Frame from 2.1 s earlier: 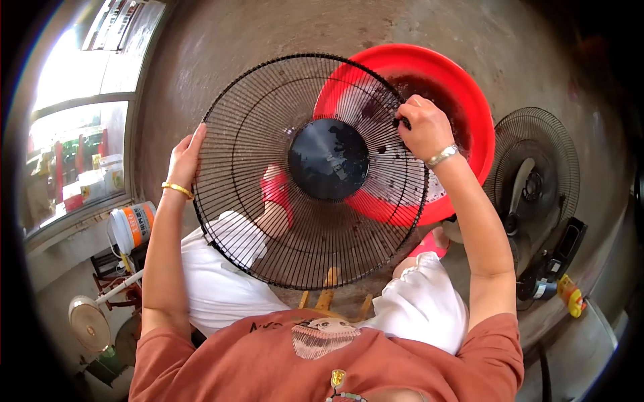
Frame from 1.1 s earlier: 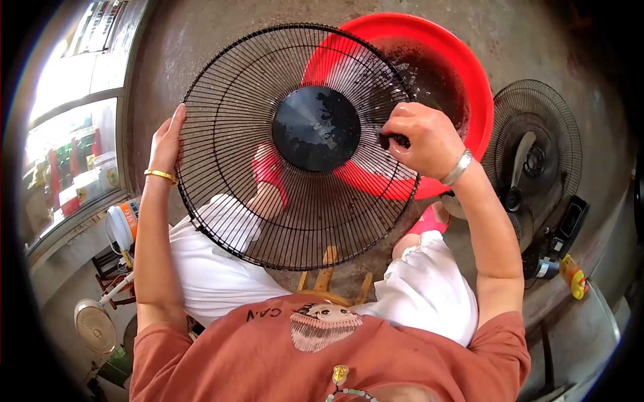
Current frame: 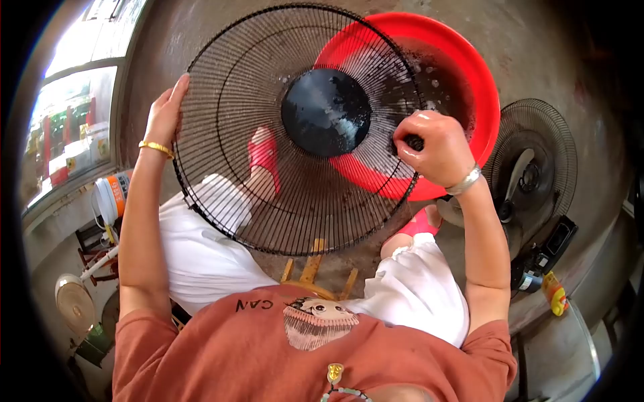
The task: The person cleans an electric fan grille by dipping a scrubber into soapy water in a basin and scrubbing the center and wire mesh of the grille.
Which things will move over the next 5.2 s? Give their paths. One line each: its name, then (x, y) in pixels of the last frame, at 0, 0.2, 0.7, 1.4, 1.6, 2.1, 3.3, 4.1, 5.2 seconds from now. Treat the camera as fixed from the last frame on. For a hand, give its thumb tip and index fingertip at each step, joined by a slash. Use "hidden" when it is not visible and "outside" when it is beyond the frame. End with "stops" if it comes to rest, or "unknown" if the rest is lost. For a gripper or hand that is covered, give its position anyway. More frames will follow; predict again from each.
black wire fan grille with solid center cap: (325, 113) (329, 111) (331, 110) (332, 105) (332, 106) (330, 105) (330, 96) (334, 96) (336, 95)
dark steel wool scrubber: (409, 143) (366, 155) (361, 161) (368, 155) (362, 161) (389, 136) (379, 139) (444, 103) (354, 154)
right hand: (403, 142)/(403, 139) (368, 152)/(368, 147) (363, 162)/(358, 155) (368, 153)/(367, 147) (366, 159)/(363, 153) (389, 134)/(386, 128) (387, 144)/(388, 146) (445, 105)/(448, 98) (352, 149)/(355, 147)

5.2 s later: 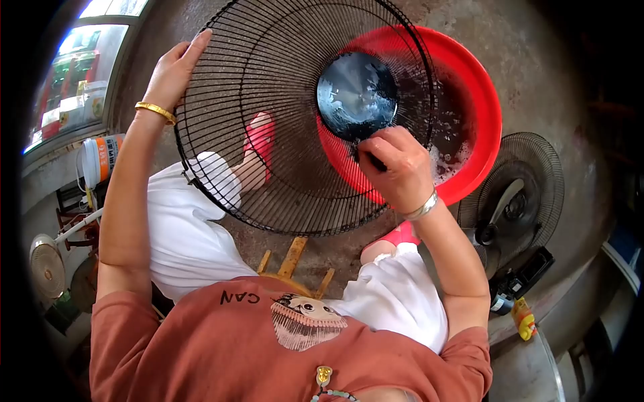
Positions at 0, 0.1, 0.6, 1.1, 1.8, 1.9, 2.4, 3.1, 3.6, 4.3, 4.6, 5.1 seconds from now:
black wire fan grille with solid center cap: (356, 96) (356, 94) (355, 94) (353, 97) (350, 99) (349, 102) (345, 108) (353, 98) (343, 72) (322, 82) (329, 84) (335, 85)
dark steel wool scrubber: (367, 158) (378, 153) (383, 151) (449, 132) (445, 109) (428, 131) (443, 95) (455, 121) (421, 149) (454, 110) (387, 103) (363, 137)
left hand: (208, 33)/(198, 64) (205, 36)/(196, 69) (208, 35)/(205, 55) (208, 33)/(208, 51) (210, 30)/(211, 50) (214, 32)/(214, 55) (214, 37)/(215, 58) (198, 53)/(215, 78) (189, 61)/(198, 79) (181, 37)/(184, 56) (185, 37)/(186, 59) (191, 36)/(189, 43)
right hand: (366, 152)/(370, 151) (378, 147)/(381, 145) (387, 147)/(391, 148) (451, 137)/(451, 131) (438, 110)/(440, 107) (420, 134)/(422, 131) (438, 96)/(447, 85) (457, 114)/(453, 114) (427, 139)/(421, 139) (450, 114)/(456, 108) (386, 110)/(392, 100) (364, 142)/(371, 138)

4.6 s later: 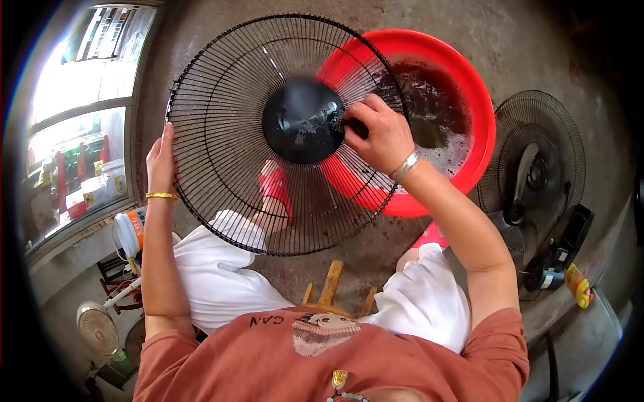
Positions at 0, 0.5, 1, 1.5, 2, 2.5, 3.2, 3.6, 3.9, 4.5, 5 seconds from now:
black wire fan grille with solid center cap: (304, 123) (310, 121) (313, 122) (314, 125) (316, 127) (321, 133) (324, 134) (325, 133) (323, 135) (322, 133) (326, 139)
dark steel wool scrubber: (350, 125) (336, 164) (366, 135) (436, 94) (391, 90) (373, 108) (442, 98) (440, 92) (288, 94) stops
left hand: (169, 124)/(179, 139) (173, 122)/(176, 125) (172, 118)/(175, 120) (176, 119)/(178, 120) (176, 120)/(179, 121) (181, 123)/(182, 124) (183, 122)/(184, 122) (184, 122)/(184, 121) (184, 119)/(181, 120) (185, 121)/(182, 119) (193, 122)/(190, 121)
right hand: (352, 130)/(354, 120) (339, 167)/(343, 162) (367, 139)/(365, 130) (436, 94)/(439, 86) (390, 93)/(389, 82) (371, 111)/(370, 105) (437, 96)/(439, 89) (434, 93)/(434, 86) (305, 94)/(292, 87) (297, 94)/(290, 86) (297, 96)/(293, 90)

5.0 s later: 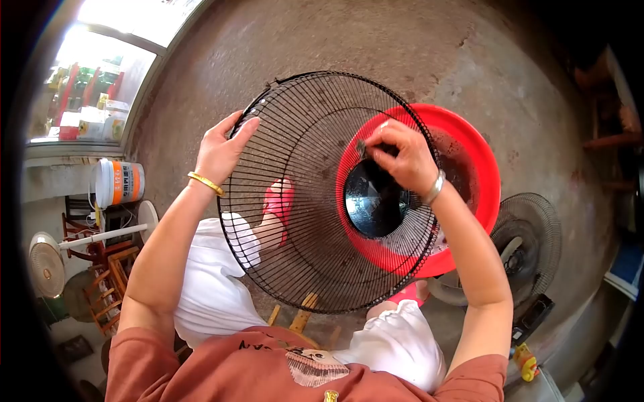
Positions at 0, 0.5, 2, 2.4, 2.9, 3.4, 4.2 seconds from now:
black wire fan grille with solid center cap: (375, 197) (374, 197) (344, 183) (343, 182) (346, 180) (346, 179) (351, 186)
dark steel wool scrubber: (368, 149) (379, 149) (453, 171) (451, 182) (456, 187) (464, 172) (450, 179)
left hand: (255, 123)/(244, 115) (254, 121)/(240, 114) (239, 116)/(235, 114) (237, 114)/(235, 112) (238, 118)/(236, 116) stops
right hand: (373, 152)/(372, 145) (379, 152)/(381, 146) (449, 167)/(452, 164) (449, 179)/(451, 176) (453, 188)/(457, 188) (464, 172)/(464, 166) (448, 185)/(449, 182)

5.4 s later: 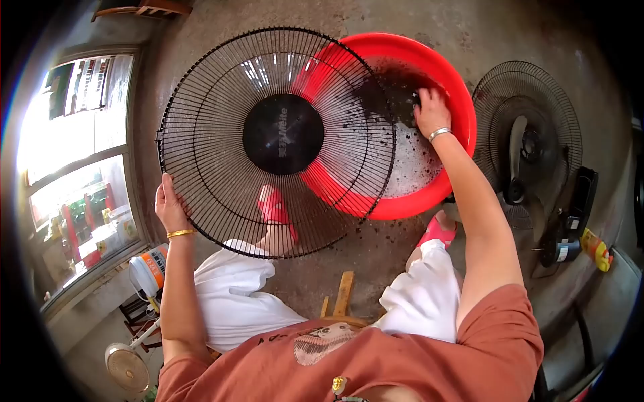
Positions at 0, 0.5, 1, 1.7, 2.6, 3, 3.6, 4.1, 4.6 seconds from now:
black wire fan grille with solid center cap: (283, 135) (287, 138) (288, 135) (292, 145) (294, 168) (284, 151) (288, 150) stops
dark steel wool scrubber: (417, 99) (340, 127) (325, 123) (400, 103) (376, 78) (411, 97) (392, 102) (339, 134) (327, 139)
left hand: (165, 173)/(174, 181) (179, 186)/(190, 201) (181, 186)/(192, 203) (199, 191)/(208, 202) (180, 181)/(186, 202) (172, 185)/(180, 202) (178, 187)/(184, 207) (174, 186)/(180, 205) (172, 186)/(178, 205)
right hand: (418, 104)/(420, 93) (343, 130)/(346, 123) (330, 133)/(331, 125) (389, 111)/(402, 95) (372, 79)/(377, 75) (413, 103)/(415, 91) (392, 105)/(391, 98) (355, 141)/(343, 132) (330, 140)/(332, 136)

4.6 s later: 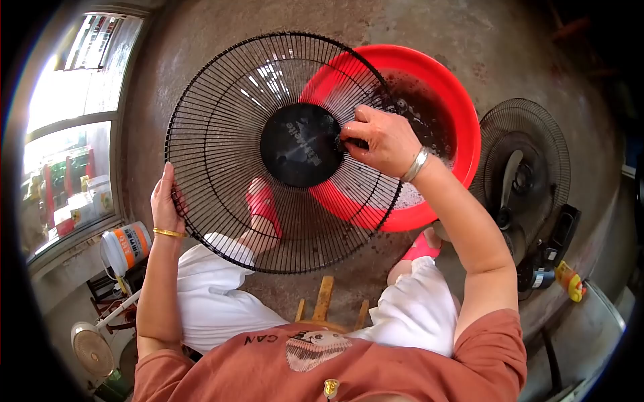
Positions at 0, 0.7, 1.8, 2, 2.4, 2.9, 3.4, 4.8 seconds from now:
black wire fan grille with solid center cap: (301, 145) (297, 146) (275, 151) (269, 153) (266, 157) (268, 164) (268, 145) (278, 135)
dark steel wool scrubber: (349, 144) (415, 135) (421, 117) (362, 109) (421, 112) (384, 99) (426, 116) (334, 142)
left hand: (168, 163)/(171, 186) (165, 162)/(167, 186) (174, 170)/(180, 188) (177, 167)/(188, 182) (179, 165)/(192, 181) (177, 161)/(180, 184) (171, 160)/(177, 183) (168, 164)/(176, 191)
right hand: (352, 145)/(355, 142) (419, 135)/(419, 134) (418, 116)/(421, 110) (365, 110)/(365, 103) (422, 115)/(423, 109) (390, 104)/(387, 99) (426, 120)/(427, 114) (347, 154)/(347, 140)

